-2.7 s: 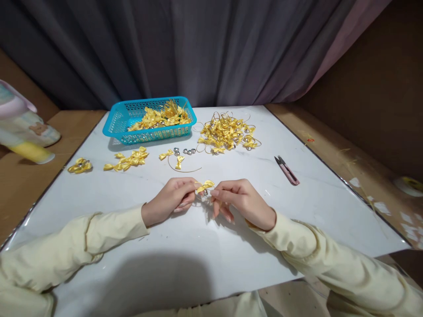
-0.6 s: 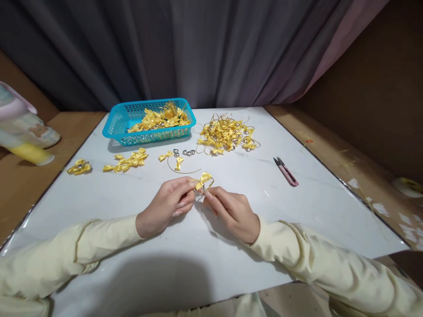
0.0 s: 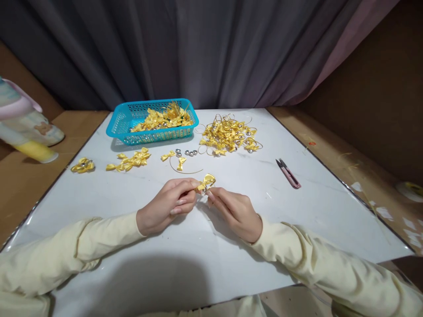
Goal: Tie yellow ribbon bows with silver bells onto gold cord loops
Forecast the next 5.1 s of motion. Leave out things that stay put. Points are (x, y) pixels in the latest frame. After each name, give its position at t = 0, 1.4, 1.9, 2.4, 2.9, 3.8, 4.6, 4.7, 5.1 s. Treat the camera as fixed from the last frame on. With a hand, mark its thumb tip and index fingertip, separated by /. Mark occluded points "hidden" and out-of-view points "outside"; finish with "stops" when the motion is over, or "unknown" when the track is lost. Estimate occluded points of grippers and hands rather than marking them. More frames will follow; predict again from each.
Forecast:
yellow ribbon bow with silver bell and gold cord: (206, 184) (208, 187) (205, 187) (206, 196) (206, 203) (206, 211) (211, 214) (213, 216) (213, 219)
left hand: (199, 183)/(191, 195) (203, 187)/(201, 200) (200, 188)/(196, 198) (201, 198)/(198, 206) (204, 202)/(196, 210) (208, 210)/(200, 216) (208, 214)/(202, 222) (208, 216)/(200, 223) (204, 218)/(199, 223)
right hand: (213, 197)/(207, 203) (211, 200)/(211, 210) (209, 205)/(214, 217) (216, 191)/(206, 170) (204, 192)/(197, 162) (233, 143)/(244, 126) (221, 141)/(232, 128) (218, 146)/(226, 139) (215, 167)/(209, 153)

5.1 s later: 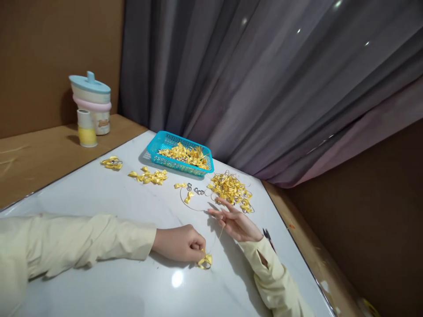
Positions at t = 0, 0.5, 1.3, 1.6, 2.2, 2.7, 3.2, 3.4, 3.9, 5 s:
yellow ribbon bow with silver bell and gold cord: (205, 262) (207, 248) (206, 240) (204, 242) (205, 236) (204, 243) (207, 233) (210, 224) (212, 233) (211, 229)
left hand: (200, 257)/(194, 260) (207, 244)/(198, 250) (205, 233)/(196, 244) (206, 234)/(197, 245) (206, 234)/(195, 244) (202, 242)/(189, 245) (205, 233)/(192, 240) (206, 228)/(194, 236) (208, 234)/(198, 243) (210, 227)/(202, 238)
right hand: (220, 212)/(216, 198) (222, 218)/(216, 206) (208, 243)/(207, 239) (210, 245)/(205, 243) (213, 238)/(208, 238) (241, 215)/(238, 207) (242, 216)/(245, 197) (243, 219)/(241, 204) (217, 238)/(215, 238) (212, 234)/(209, 242)

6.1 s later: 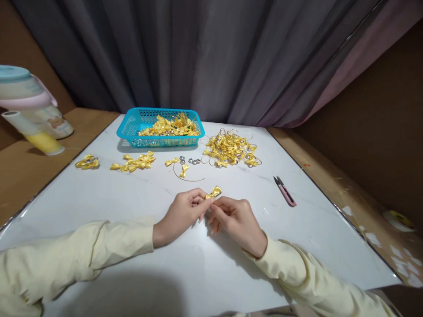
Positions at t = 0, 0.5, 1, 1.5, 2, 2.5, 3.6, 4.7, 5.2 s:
yellow ribbon bow with silver bell and gold cord: (213, 193) (210, 192) (212, 194) (207, 189) (210, 198) (207, 195) (206, 194) (207, 195) (204, 188)
left hand: (214, 199)/(207, 209) (212, 196)/(204, 206) (212, 200)/(204, 209) (204, 197)/(199, 204) (208, 205)/(202, 213) (204, 202)/(201, 209) (205, 200)/(201, 207) (206, 200)/(201, 207) (204, 192)/(199, 200)
right hand: (210, 205)/(208, 219) (218, 200)/(218, 198) (213, 199)/(210, 204) (210, 194)/(223, 203) (205, 183)/(222, 193) (210, 193)/(230, 203) (210, 210)/(229, 218) (211, 204)/(227, 216) (216, 203)/(212, 213)

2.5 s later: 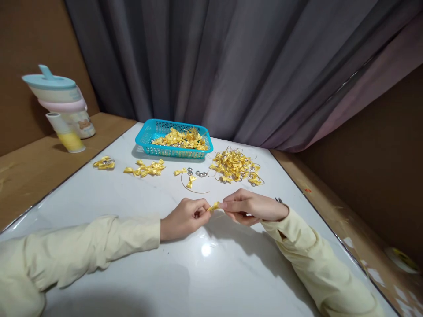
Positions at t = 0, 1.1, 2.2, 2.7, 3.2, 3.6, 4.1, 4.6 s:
yellow ribbon bow with silver bell and gold cord: (214, 207) (213, 206) (214, 207) (211, 200) (211, 199) (215, 201) stops
left hand: (210, 214)/(206, 220) (211, 212)/(206, 219) (213, 212)/(206, 218) (210, 204)/(205, 211) (211, 204)/(205, 211) (214, 206)/(210, 214) (217, 206)/(212, 214) (218, 203)/(211, 211)
right hand: (218, 206)/(236, 218) (217, 222)/(234, 232) (217, 217)/(231, 231) (223, 216)/(217, 226) (209, 218)/(215, 207) (212, 213)/(214, 230) stops

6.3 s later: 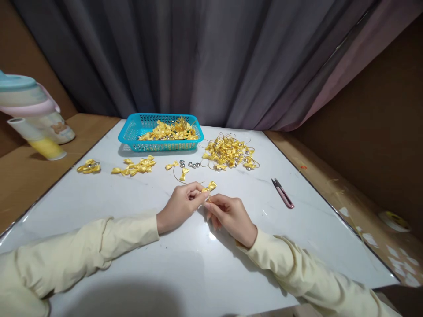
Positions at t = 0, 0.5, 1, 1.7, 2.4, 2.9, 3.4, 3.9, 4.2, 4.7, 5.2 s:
yellow ribbon bow with silver bell and gold cord: (209, 188) (210, 188) (211, 188) (209, 190) (213, 199) (213, 201) (209, 202) (212, 201) (211, 198) (211, 196) (209, 193)
left hand: (210, 192)/(204, 200) (210, 194)/(205, 202) (211, 193)/(205, 201) (210, 192)/(202, 201) (212, 202)/(203, 211) (214, 203)/(207, 212) (211, 201)/(205, 209) (215, 197)/(206, 204) (214, 196)/(205, 203) (211, 191)/(204, 199) (209, 187)/(203, 196)
right hand: (204, 202)/(205, 210) (206, 200)/(210, 217) (204, 200)/(209, 218) (208, 203)/(213, 196) (214, 190)/(217, 167) (211, 192)/(210, 167) (205, 192)/(217, 200) (204, 187)/(211, 197) (205, 186)/(207, 193) (206, 181)/(211, 192) (206, 180)/(215, 193)

